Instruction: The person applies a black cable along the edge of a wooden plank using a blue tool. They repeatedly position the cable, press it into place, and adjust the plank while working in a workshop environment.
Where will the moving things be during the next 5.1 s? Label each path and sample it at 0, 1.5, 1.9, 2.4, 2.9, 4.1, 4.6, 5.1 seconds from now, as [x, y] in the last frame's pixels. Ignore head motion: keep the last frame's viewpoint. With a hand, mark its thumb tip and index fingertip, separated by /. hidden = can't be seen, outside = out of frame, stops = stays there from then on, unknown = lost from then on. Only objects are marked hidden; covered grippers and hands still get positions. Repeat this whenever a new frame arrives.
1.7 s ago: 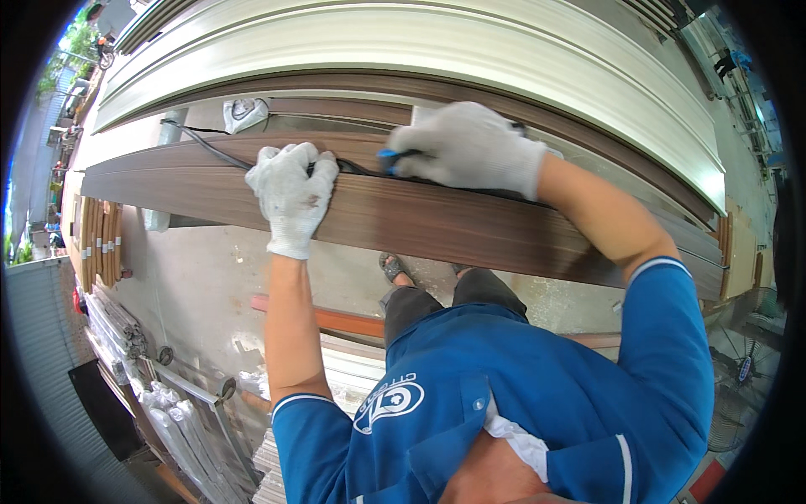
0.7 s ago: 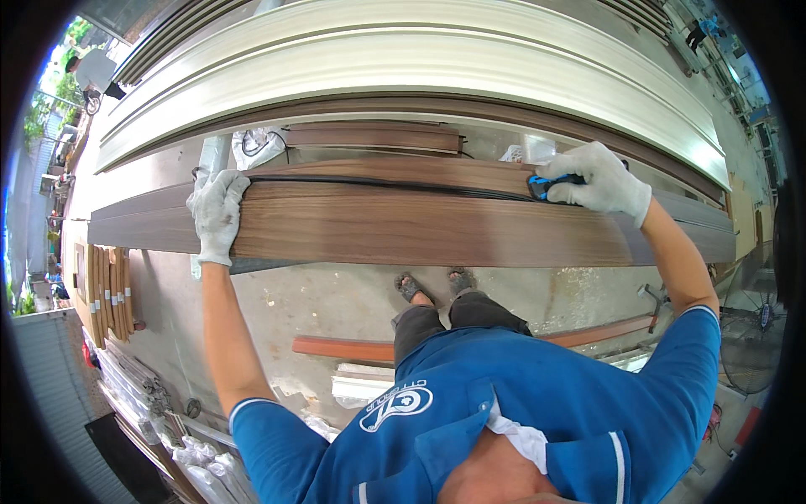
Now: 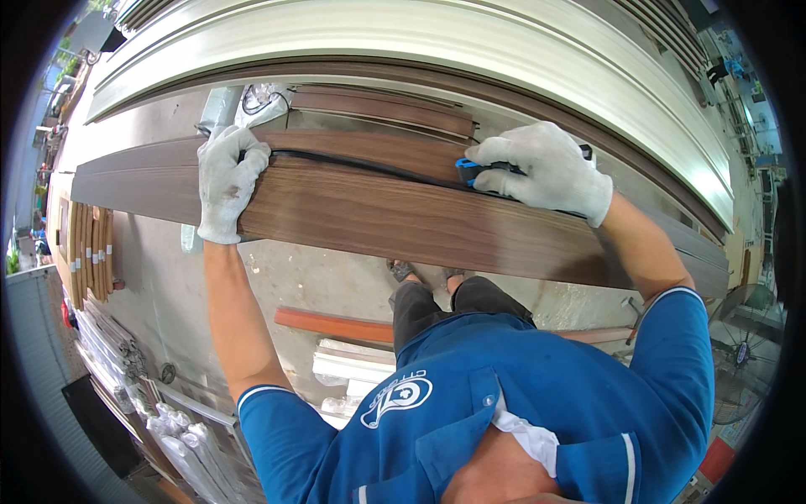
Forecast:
blue and black utility knife: [481, 170] [408, 156] [407, 150] [551, 183] [519, 180] [459, 165] [379, 154] [340, 150]
black rubber cable strip: [371, 166] [335, 163] [334, 166] [402, 175] [394, 175] [358, 168] [333, 168] [309, 165]
left hand: [263, 150]/[254, 158] [268, 143]/[254, 152] [283, 149]/[279, 135] [279, 158]/[262, 169] stops
right hand: [480, 187]/[475, 162] [403, 170]/[407, 151] [403, 162]/[405, 143] [547, 194]/[541, 174] [519, 192]/[510, 173] [461, 177]/[451, 156] [393, 166]/[388, 148] [351, 158]/[350, 144]

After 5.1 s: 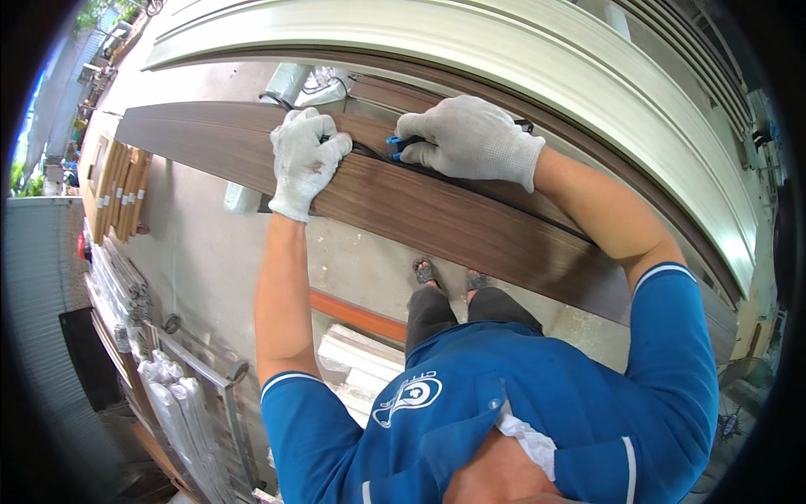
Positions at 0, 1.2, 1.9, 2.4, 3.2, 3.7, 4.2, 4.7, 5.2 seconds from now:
blue and black utility knife: [404, 146] [466, 134] [524, 198] [443, 164] [391, 144] [505, 160] [496, 186] [341, 129] [384, 116]
black rubber cable strip: [371, 154] [353, 157] [372, 155] [332, 143] [307, 138] [373, 165] [370, 159] [303, 133] [215, 102]
left hand: [346, 141]/[330, 148] [229, 122]/[228, 122] [229, 116]/[222, 126] [235, 116]/[226, 124] [240, 120]/[239, 108] [255, 118]/[250, 121] [256, 115]/[246, 124] [259, 114]/[252, 115] [125, 107]/[124, 95]
right hand: [413, 156]/[414, 142] [457, 150]/[456, 125] [523, 209]/[518, 183] [439, 173]/[436, 152] [382, 161]/[383, 138] [501, 167]/[500, 143] [496, 198]/[493, 175] [349, 143]/[352, 126] [375, 121]/[386, 104]

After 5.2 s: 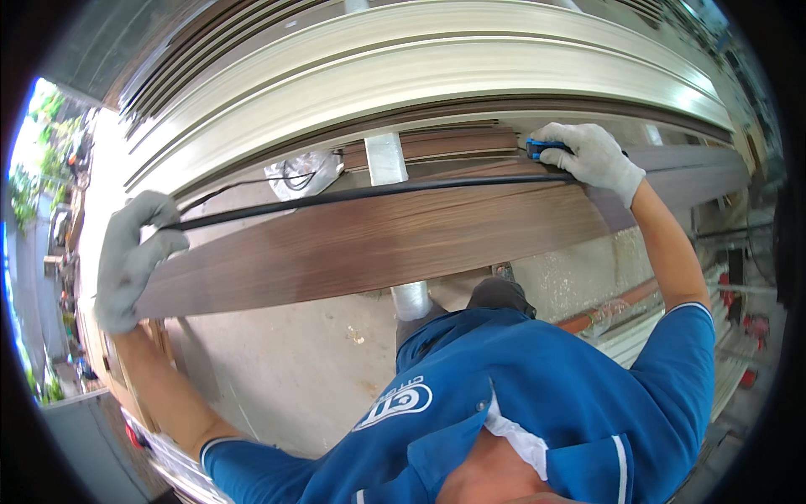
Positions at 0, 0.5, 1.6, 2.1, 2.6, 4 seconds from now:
blue and black utility knife: [545, 150] [536, 180] [536, 167] [548, 171] [571, 168] [507, 172]
black rubber cable strip: [390, 189] [373, 210] [261, 221] [266, 226] [240, 253] [448, 198]
left hand: [196, 251]/[178, 235] [250, 239]/[249, 242] [115, 271]/[114, 266] [110, 249]/[118, 254] [132, 298]/[132, 300] [406, 223]/[394, 206]
right hand: [542, 156]/[537, 139] [522, 200]/[523, 167] [528, 176]/[534, 159] [539, 179]/[546, 166] [560, 174]/[564, 159] [502, 188]/[505, 173]

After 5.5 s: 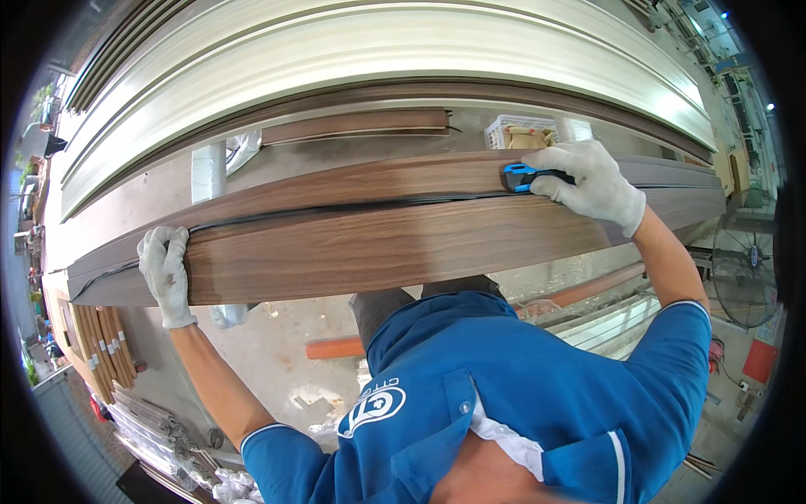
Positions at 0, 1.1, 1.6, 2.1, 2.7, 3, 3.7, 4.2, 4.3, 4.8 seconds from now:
blue and black utility knife: [529, 178] [346, 184] [311, 154] [458, 170] [355, 187] [432, 178] [432, 175] [341, 186] [313, 191] [223, 208]
black rubber cable strip: [378, 204] [288, 203] [273, 206] [310, 212] [301, 212] [320, 212] [299, 213] [264, 212] [257, 212] [258, 215]
left hand: [180, 232]/[177, 242] [191, 219]/[186, 232] [188, 218]/[184, 224] [182, 218]/[177, 227] [183, 216]/[177, 227] [181, 218]/[176, 229] [184, 215]/[178, 228] [188, 211]/[182, 222] stops
right hand: [534, 189]/[528, 167] [350, 197]/[350, 175] [310, 166]/[302, 143] [463, 177]/[445, 156] [380, 194]/[360, 172] [450, 193]/[429, 164] [444, 189]/[427, 163] [350, 196]/[337, 173] [324, 199]/[311, 177] [236, 215]/[230, 195]

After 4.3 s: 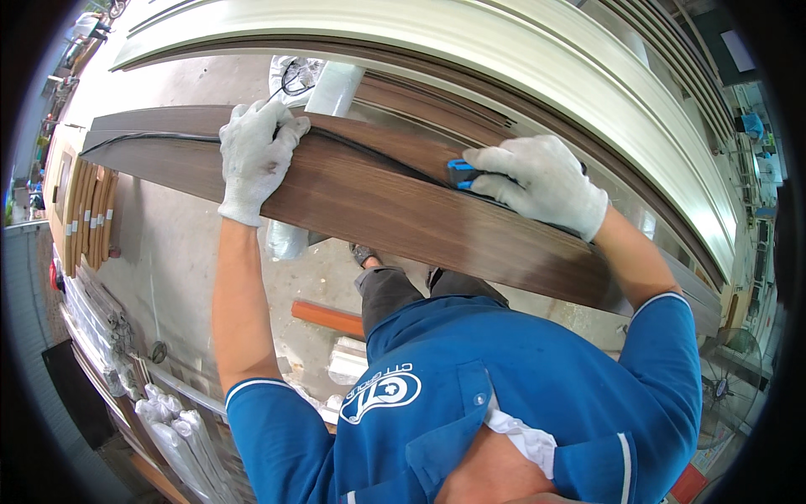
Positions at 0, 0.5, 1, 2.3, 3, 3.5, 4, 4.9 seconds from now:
blue and black utility knife: [471, 175] [357, 140] [368, 141] [210, 117] [207, 118] [188, 122] [157, 124] [149, 121]
black rubber cable strip: [397, 164] [393, 167] [298, 142] [226, 133] [190, 127] [165, 128] [147, 133] [129, 130]
left hand: [304, 122]/[287, 128] [308, 121]/[291, 126] [199, 123]/[205, 121] [179, 121]/[176, 125] [128, 120]/[132, 119] [136, 117]/[131, 128] [135, 119]/[130, 129] [100, 126]/[103, 124]
right hand: [479, 188]/[474, 163] [373, 154]/[372, 131] [371, 156]/[370, 130] [209, 128]/[219, 112] [204, 129]/[212, 111] [186, 131]/[191, 113] [155, 129]/[165, 117] [146, 131]/[153, 115]

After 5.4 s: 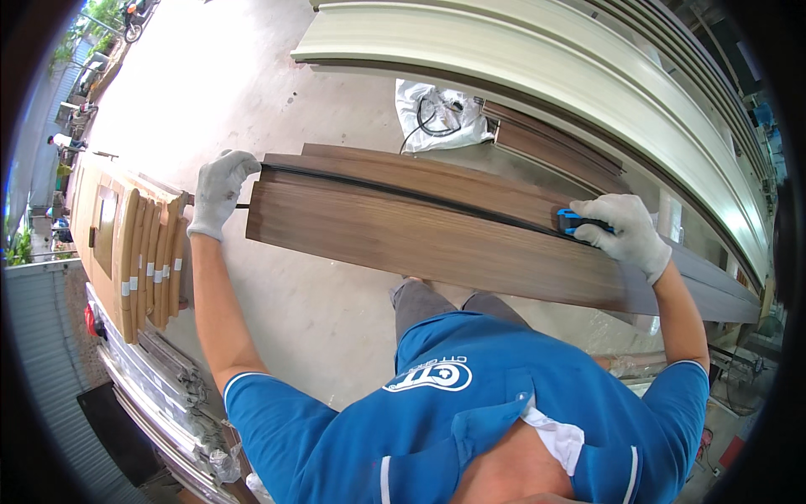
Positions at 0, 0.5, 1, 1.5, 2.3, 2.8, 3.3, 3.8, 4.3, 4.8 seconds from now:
blue and black utility knife: [577, 223] [563, 223] [466, 196] [454, 159] [393, 177] [288, 164] [300, 162] [301, 158] [419, 160] [479, 315]
black rubber cable strip: [441, 202] [464, 221] [425, 207] [431, 200] [408, 194] [407, 193] [427, 191] [425, 185] [593, 234] [593, 234]
left hand: [252, 161]/[252, 160] [249, 171]/[255, 178] [252, 165]/[264, 172] [256, 166]/[270, 171] [252, 165]/[266, 177] [251, 166]/[264, 179] [260, 174]/[268, 180] [261, 174]/[266, 180] [389, 232]/[375, 195] [457, 319]/[451, 304]
right hand: [575, 237]/[573, 210] [564, 237]/[561, 212] [462, 219]/[455, 193] [459, 178]/[443, 149] [398, 190]/[385, 169] [301, 172]/[298, 155] [298, 173]/[303, 154] [308, 168]/[309, 151] [413, 170]/[409, 101] [515, 336]/[509, 310]

